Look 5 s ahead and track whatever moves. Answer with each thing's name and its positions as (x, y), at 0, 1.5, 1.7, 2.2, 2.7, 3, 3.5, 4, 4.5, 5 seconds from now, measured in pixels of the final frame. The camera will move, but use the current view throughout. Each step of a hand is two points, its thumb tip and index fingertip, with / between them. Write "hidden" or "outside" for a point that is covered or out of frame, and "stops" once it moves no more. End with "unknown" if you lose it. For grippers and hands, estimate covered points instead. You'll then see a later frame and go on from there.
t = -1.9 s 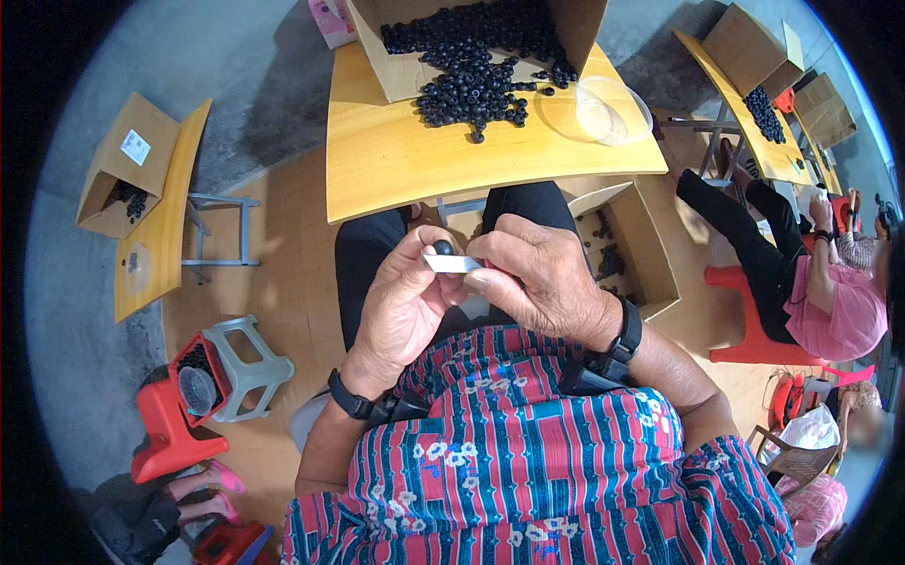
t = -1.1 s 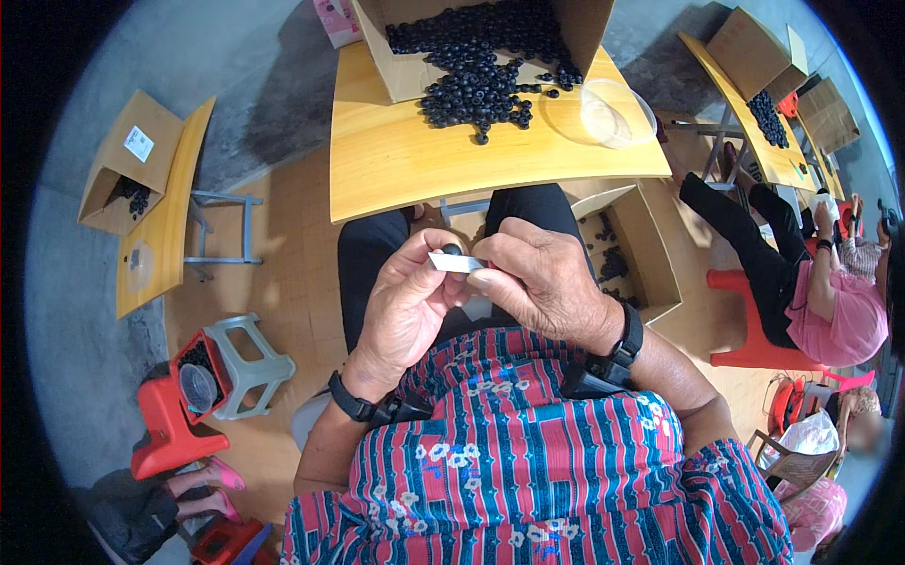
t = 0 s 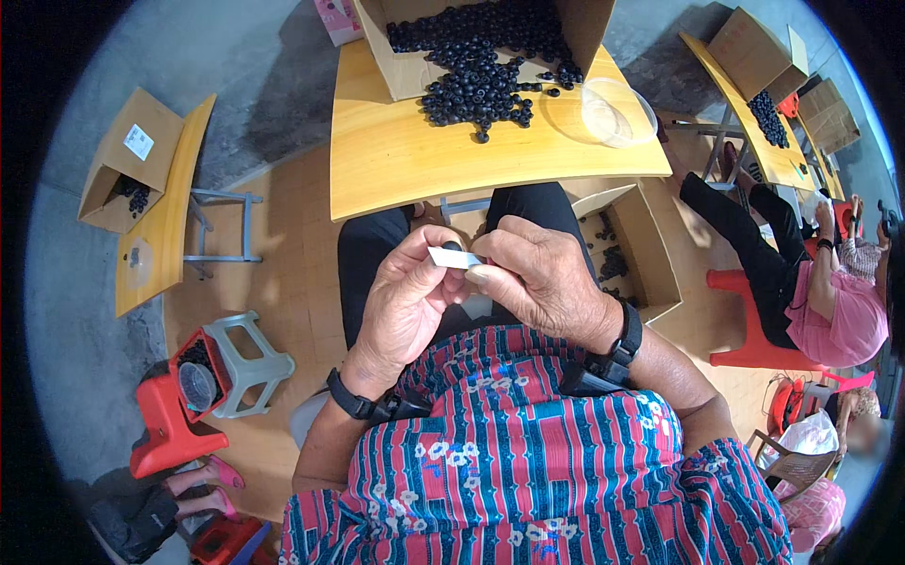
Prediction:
small knife with pink handle: (467, 260) (483, 264) (489, 266) (491, 251) (548, 222) (556, 216) (559, 199) (502, 230) (492, 218) (462, 264)
small black plastic cap: (482, 137) (482, 137) (482, 137) (482, 137) (482, 137) (479, 142) (465, 176) (471, 251) (445, 248) (442, 251)
left hand: (433, 256)/(455, 246) (439, 247)/(461, 242) (443, 242)/(464, 238) (451, 238)/(474, 231) (476, 161)/(478, 148) (477, 154)/(474, 140) (460, 175)/(465, 185) (451, 241)/(475, 242) (433, 247)/(450, 243) (426, 256)/(443, 249)
right hand: (475, 276)/(483, 257) (482, 264)/(462, 235) (485, 262)/(468, 236) (487, 259)/(474, 220) (529, 223)/(523, 197) (536, 214)/(531, 191) (532, 210)/(526, 188) (474, 269)/(466, 234) (489, 250)/(481, 230) (471, 279)/(477, 262)

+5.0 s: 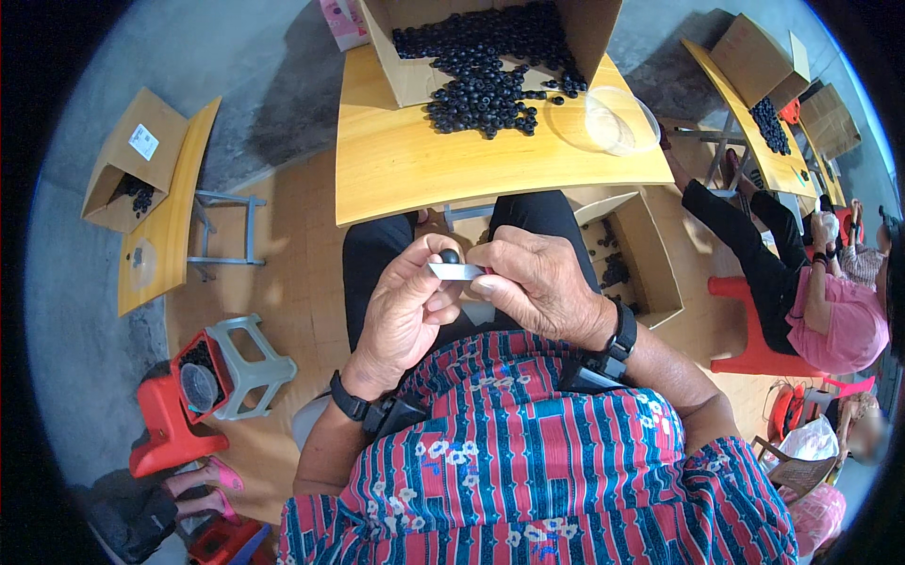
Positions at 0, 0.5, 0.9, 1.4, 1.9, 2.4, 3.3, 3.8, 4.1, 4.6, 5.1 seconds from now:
small knife with pink handle: (467, 271) (467, 270) (465, 266) (464, 263) (492, 254) (492, 270) (470, 265) (469, 265) (468, 265) (511, 233) (486, 268)
left hand: (432, 263)/(449, 256) (431, 262)/(451, 258) (430, 258)/(451, 257) (432, 261)/(451, 256) (441, 255)/(466, 250) (448, 257)/(467, 252) (435, 261)/(457, 252) (436, 261)/(459, 249) (435, 260)/(457, 249) (436, 253)/(458, 252) (441, 254)/(463, 246)
right hand: (476, 286)/(482, 270) (475, 282)/(479, 268) (474, 281)/(477, 265) (474, 276)/(474, 262) (470, 276)/(463, 236) (481, 275)/(473, 249) (479, 279)/(484, 255) (479, 277)/(481, 254) (477, 277)/(479, 254) (483, 257)/(478, 227) (478, 268)/(465, 238)

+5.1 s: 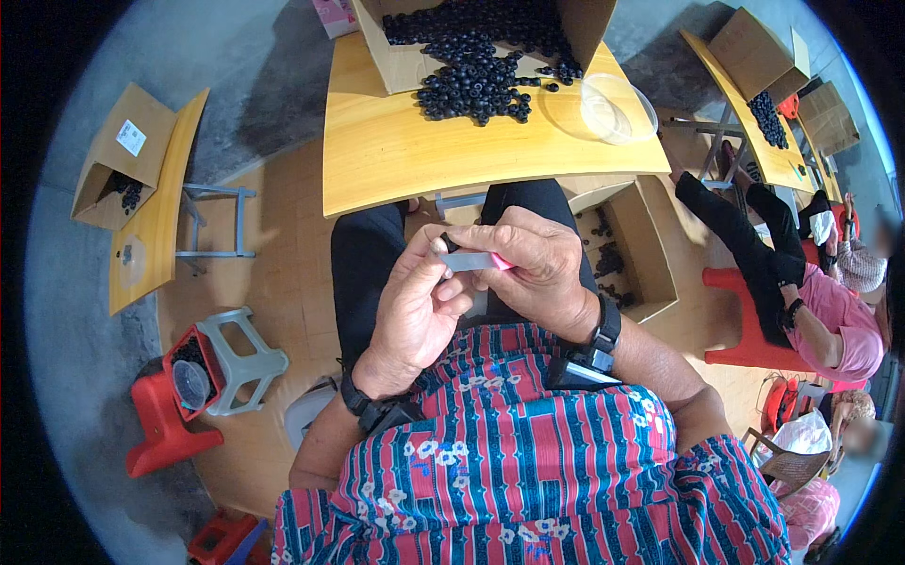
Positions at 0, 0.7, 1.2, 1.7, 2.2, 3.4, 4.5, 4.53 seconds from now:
small knife with pink handle: (478, 260) (463, 256) (481, 242) (499, 227) (481, 250) (541, 215) (504, 245) (503, 245)
small black plastic cap: (481, 120) (481, 120) (481, 120) (481, 120) (481, 120) (485, 118) (472, 274) (472, 275)
left hand: (431, 245)/(454, 237) (424, 246)/(445, 240) (426, 251)/(444, 245) (424, 248)/(447, 246) (444, 241)/(462, 235) (484, 134)/(468, 124) (451, 276)/(479, 265) (448, 278)/(479, 266)
right hand: (469, 260)/(456, 229) (470, 268)/(483, 251) unknown

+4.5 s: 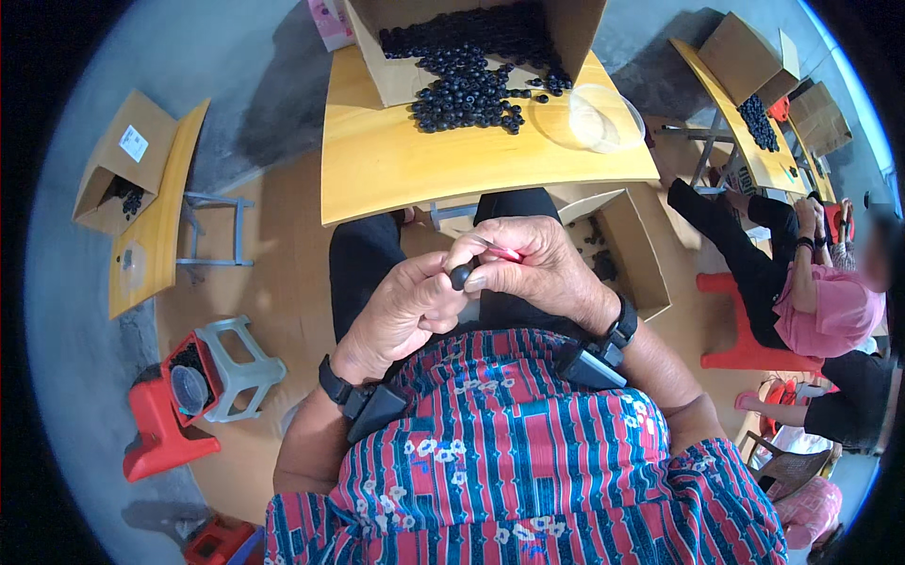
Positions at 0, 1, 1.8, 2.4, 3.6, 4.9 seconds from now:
small knife with pink handle: (491, 249) (477, 272) (453, 279) (454, 288) (453, 284) (476, 273)
small black plastic cap: (461, 275) (451, 288) (430, 276) (429, 281) (429, 280) (437, 263)
left hand: (440, 280)/(470, 270) (435, 295)/(472, 259) (416, 284)/(432, 270) (417, 295)/(436, 275) (418, 288)/(437, 277) (424, 279)/(437, 258)
right hand: (468, 283)/(457, 271) (455, 311)/(430, 271) (468, 290)/(466, 269) (466, 301)/(462, 277) (465, 294)/(461, 275) (461, 280)/(449, 255)

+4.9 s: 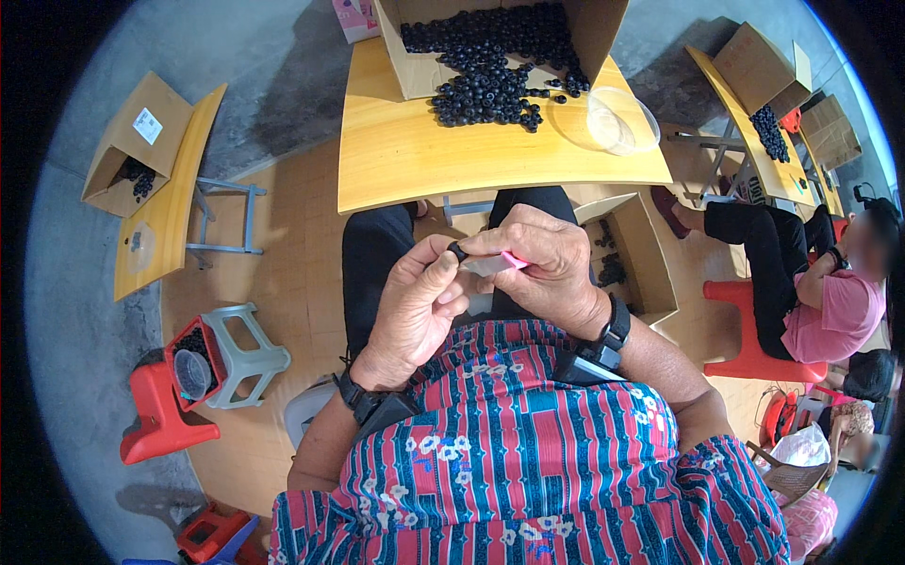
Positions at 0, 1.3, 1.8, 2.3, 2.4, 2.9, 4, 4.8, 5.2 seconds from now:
small knife with pink handle: (495, 263) (503, 250) (531, 228) (531, 222) (532, 223) (546, 208) (496, 254) (497, 249) (475, 276)
small black plastic cap: hidden hidden (449, 120) (448, 129) (446, 130) (455, 158) (468, 274) (463, 265) (456, 264)
left hand: (442, 267)/(456, 247) (453, 241)/(463, 240) (444, 141)/(451, 141) (447, 141)/(447, 123) (447, 143)/(446, 126) (452, 166)/(446, 163) (449, 274)/(461, 265) (444, 275)/(466, 258) (441, 270)/(456, 258)
right hand: (479, 270)/(469, 243) (485, 262)/(479, 237) (510, 235)/(511, 222) (511, 227)/(509, 217) (510, 226)/(509, 217) (520, 219)/(518, 209) (478, 290)/(461, 256) (484, 284)/(472, 249) (487, 289)/(491, 261)

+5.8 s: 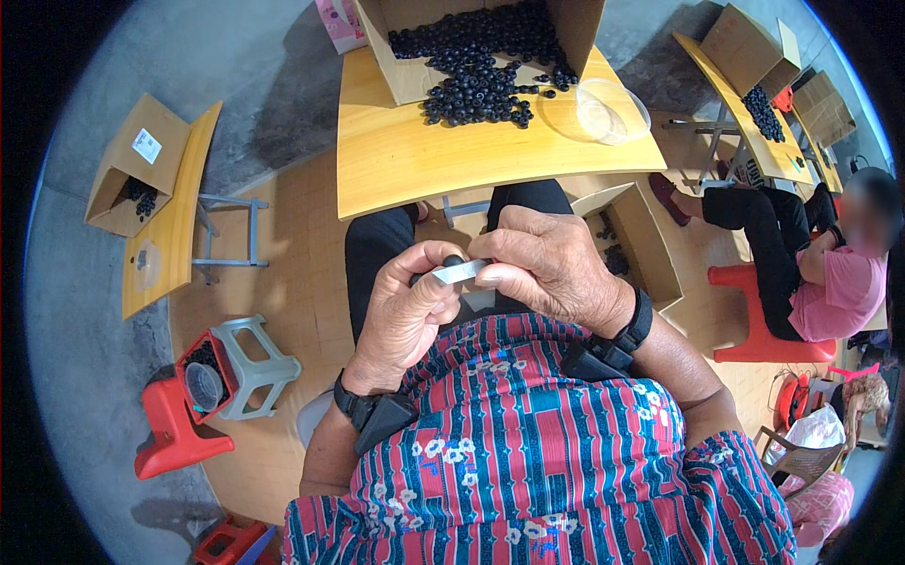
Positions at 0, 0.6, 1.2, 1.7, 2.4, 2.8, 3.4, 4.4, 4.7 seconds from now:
small knife with pink handle: (470, 270) (469, 268) (468, 269) (469, 270) (474, 211) (485, 249) (492, 278) (473, 268) (468, 264)
left hand: (440, 277)/(455, 262) (440, 277)/(455, 261) (442, 274)/(459, 261) (442, 275)/(459, 261) (453, 278)/(463, 272) (435, 265)/(453, 250) (435, 256)/(458, 243) (439, 273)/(455, 250) (440, 270)/(453, 249)
right hand: (479, 283)/(482, 253) (480, 282)/(482, 252) (481, 284)/(484, 257) (482, 283)/(482, 258) (485, 227)/(488, 218) (458, 277)/(445, 240) (476, 269)/(465, 243) unknown

